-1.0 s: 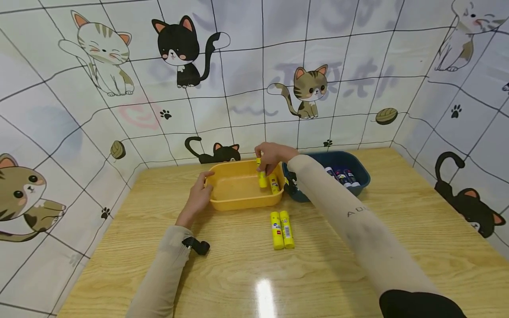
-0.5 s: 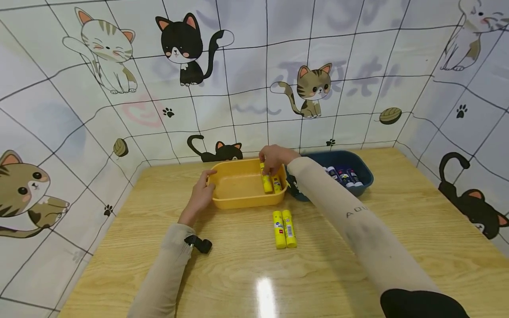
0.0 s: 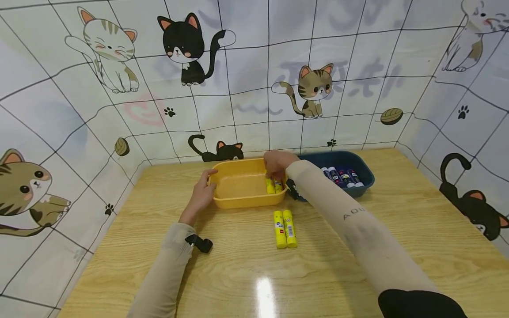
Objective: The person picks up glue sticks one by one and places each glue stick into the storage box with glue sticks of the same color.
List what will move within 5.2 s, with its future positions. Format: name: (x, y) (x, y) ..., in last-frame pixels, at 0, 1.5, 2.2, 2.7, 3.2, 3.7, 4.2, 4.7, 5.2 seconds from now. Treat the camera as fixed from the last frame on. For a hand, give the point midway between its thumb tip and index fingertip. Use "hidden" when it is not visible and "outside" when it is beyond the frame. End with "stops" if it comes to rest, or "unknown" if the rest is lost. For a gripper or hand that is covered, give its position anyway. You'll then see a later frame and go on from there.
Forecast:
right hand: (270, 176) (276, 180) (297, 207) (294, 212) (290, 215) (289, 219) stops

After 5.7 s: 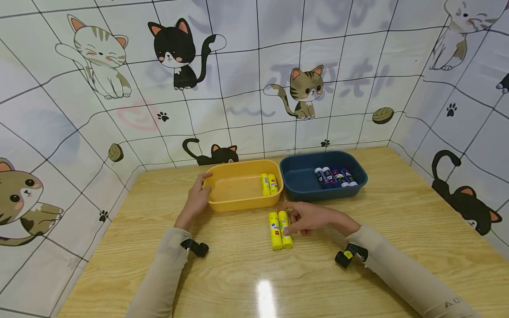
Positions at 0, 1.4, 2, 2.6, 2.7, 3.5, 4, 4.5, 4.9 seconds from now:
yellow glue stick: (285, 230) (288, 224) (286, 221) (285, 215) (285, 214) (280, 205) (274, 195) (269, 183) (265, 173)
right hand: (284, 223) (287, 219) (286, 214) (284, 208) (284, 208) (279, 198) (274, 188) (270, 175) (265, 164)

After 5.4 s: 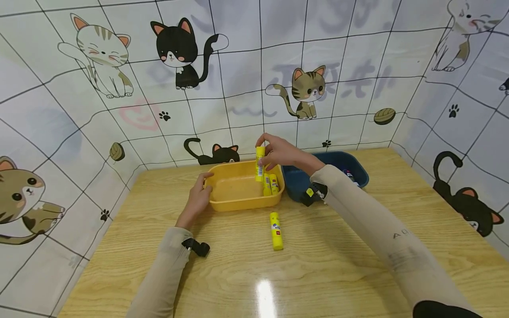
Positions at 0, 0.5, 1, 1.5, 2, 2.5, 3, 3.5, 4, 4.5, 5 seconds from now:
yellow glue stick: (260, 164) (259, 165) (257, 171) (257, 179) (257, 181) stops
right hand: (260, 156) (259, 156) (257, 163) (256, 171) (256, 174) (257, 176) (259, 180) (258, 172) (264, 172) (278, 196) (279, 215)

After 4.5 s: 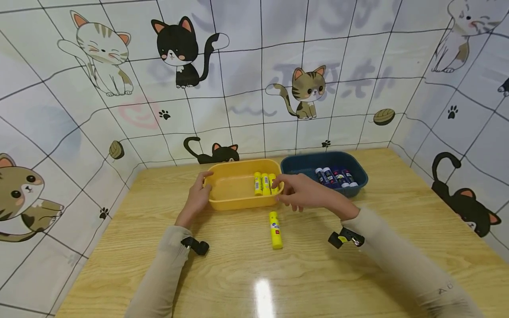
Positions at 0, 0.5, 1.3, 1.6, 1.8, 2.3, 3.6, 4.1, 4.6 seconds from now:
right hand: (277, 196) (279, 214) (276, 222) (276, 223) (276, 223) (276, 224) (276, 225) (276, 224) (275, 218)

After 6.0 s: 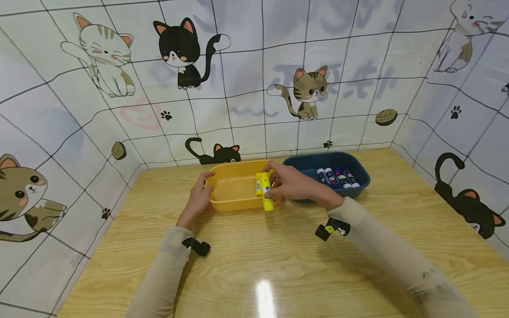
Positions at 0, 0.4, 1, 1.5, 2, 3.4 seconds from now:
yellow glue stick: (266, 192) (258, 178) (251, 173) (253, 180) (252, 182) (251, 186)
right hand: (266, 186) (258, 171) (252, 164) (254, 171) (253, 174) (254, 175)

